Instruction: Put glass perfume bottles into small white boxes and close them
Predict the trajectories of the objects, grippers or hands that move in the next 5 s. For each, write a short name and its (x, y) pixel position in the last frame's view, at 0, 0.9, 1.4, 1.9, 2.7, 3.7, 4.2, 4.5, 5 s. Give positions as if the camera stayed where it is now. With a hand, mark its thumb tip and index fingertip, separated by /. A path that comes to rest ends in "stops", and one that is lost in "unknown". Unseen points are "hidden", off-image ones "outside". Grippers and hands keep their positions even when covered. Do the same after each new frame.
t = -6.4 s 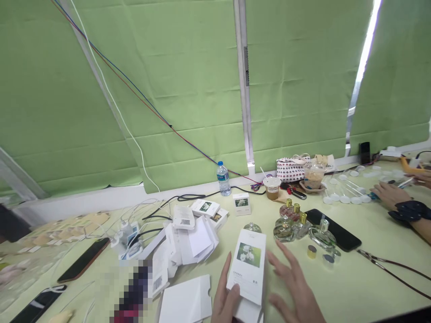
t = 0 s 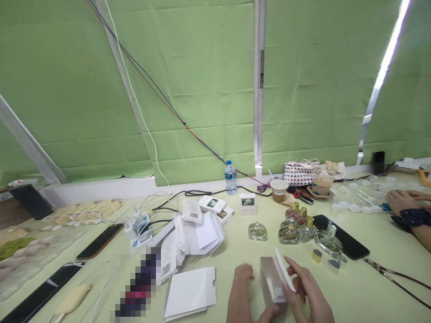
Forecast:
white perfume box with flower print: (275, 280) (274, 284) (272, 288) (274, 285) (275, 271) (275, 271) (275, 271) (275, 271) (274, 280)
white cardboard box insert: (191, 292) (191, 292) (191, 292) (191, 292) (199, 291) (238, 293) (256, 275) (264, 265) (277, 251)
left hand: (276, 306)/(260, 283) (269, 313)/(256, 267) unknown
right hand: (285, 281)/(285, 259) (287, 281)/(280, 270) (291, 278)/(279, 266) (292, 287)/(283, 258) (291, 278)/(305, 246) unknown

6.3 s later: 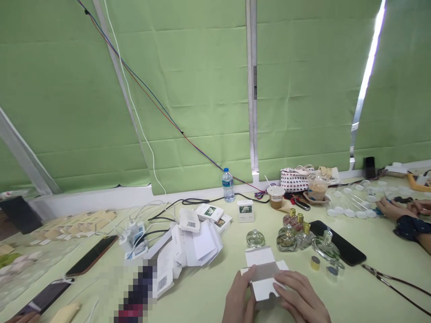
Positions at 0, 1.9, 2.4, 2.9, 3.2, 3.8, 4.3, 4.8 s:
white perfume box with flower print: (265, 283) (250, 279) (251, 273) stops
white cardboard box insert: (265, 279) (251, 272) stops
round clear glass perfume bottle: (255, 239) (258, 245) (284, 276) (286, 275) (288, 275) (295, 285) stops
silver bottle cap: (331, 274) (331, 274) (328, 277) (324, 280) (317, 285) (317, 285) (305, 270) (297, 274)
left hand: (252, 296)/(256, 269) (235, 287)/(242, 272) unknown
right hand: (286, 299)/(276, 290) (273, 243)/(256, 229) (314, 266)/(306, 253) (322, 283)/(318, 278) (333, 273)/(326, 265) (329, 270)/(327, 272) (308, 275)/(301, 267) (304, 273)/(296, 272)

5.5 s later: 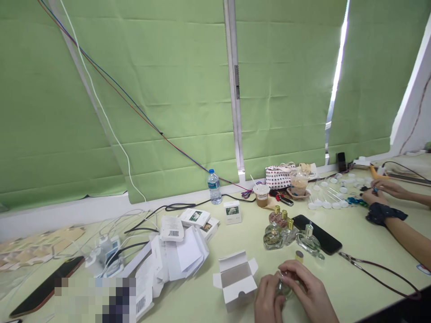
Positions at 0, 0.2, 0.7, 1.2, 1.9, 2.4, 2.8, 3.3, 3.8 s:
silver bottle cap: (283, 274) (283, 273) (282, 272) (303, 284) (294, 270) (309, 278) (306, 282) (309, 270) (309, 270)
left hand: (277, 296)/(283, 275) (277, 297)/(284, 279) (278, 293)/(283, 276) (279, 300)/(277, 271) (290, 301)/(280, 274) (282, 279)/(283, 279) (283, 275)/(282, 274) (281, 274)/(282, 277) (283, 297)/(275, 275)
right hand: (284, 275)/(280, 273) (285, 275)/(280, 279) (284, 278)/(275, 271) (309, 280)/(307, 267) (297, 274)/(289, 265) (312, 280)/(303, 273) (307, 287)/(304, 281) (321, 265)/(320, 260) (320, 257)/(324, 257)

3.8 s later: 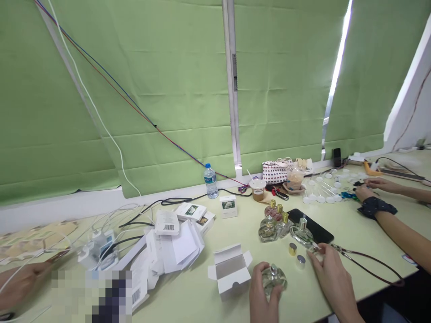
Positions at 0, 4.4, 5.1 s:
white perfume box with flower print: (232, 274) (232, 283) (232, 277)
round clear glass perfume bottle: (274, 279) (231, 284) (231, 276)
right hand: (312, 249)/(315, 249) (234, 299)/(229, 286) (246, 280)/(228, 264)

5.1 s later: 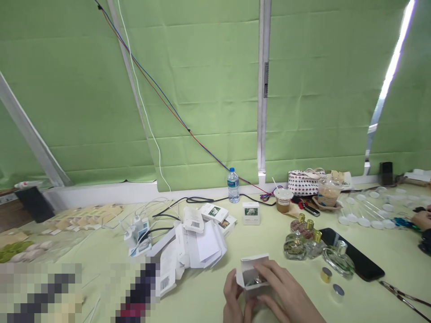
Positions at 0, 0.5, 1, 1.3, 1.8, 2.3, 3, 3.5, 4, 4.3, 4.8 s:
left hand: (245, 296)/(232, 275) (247, 296)/(230, 279) (245, 298)/(244, 281) (245, 299)/(244, 278) (247, 301)/(252, 277) (245, 299)/(244, 282) (242, 297)/(248, 280) (246, 297)/(234, 277) (243, 297)/(242, 279) (242, 297)/(245, 282) (246, 299)/(243, 276)
right hand: (271, 291)/(253, 270) (279, 288)/(274, 290) (276, 289)/(274, 292) (273, 282)/(270, 284) (265, 280)/(266, 281) (269, 263)/(272, 255) (273, 262)/(272, 259) (271, 270)/(266, 269) (266, 263)/(264, 265) (265, 269)/(263, 267) (265, 276)/(258, 279)

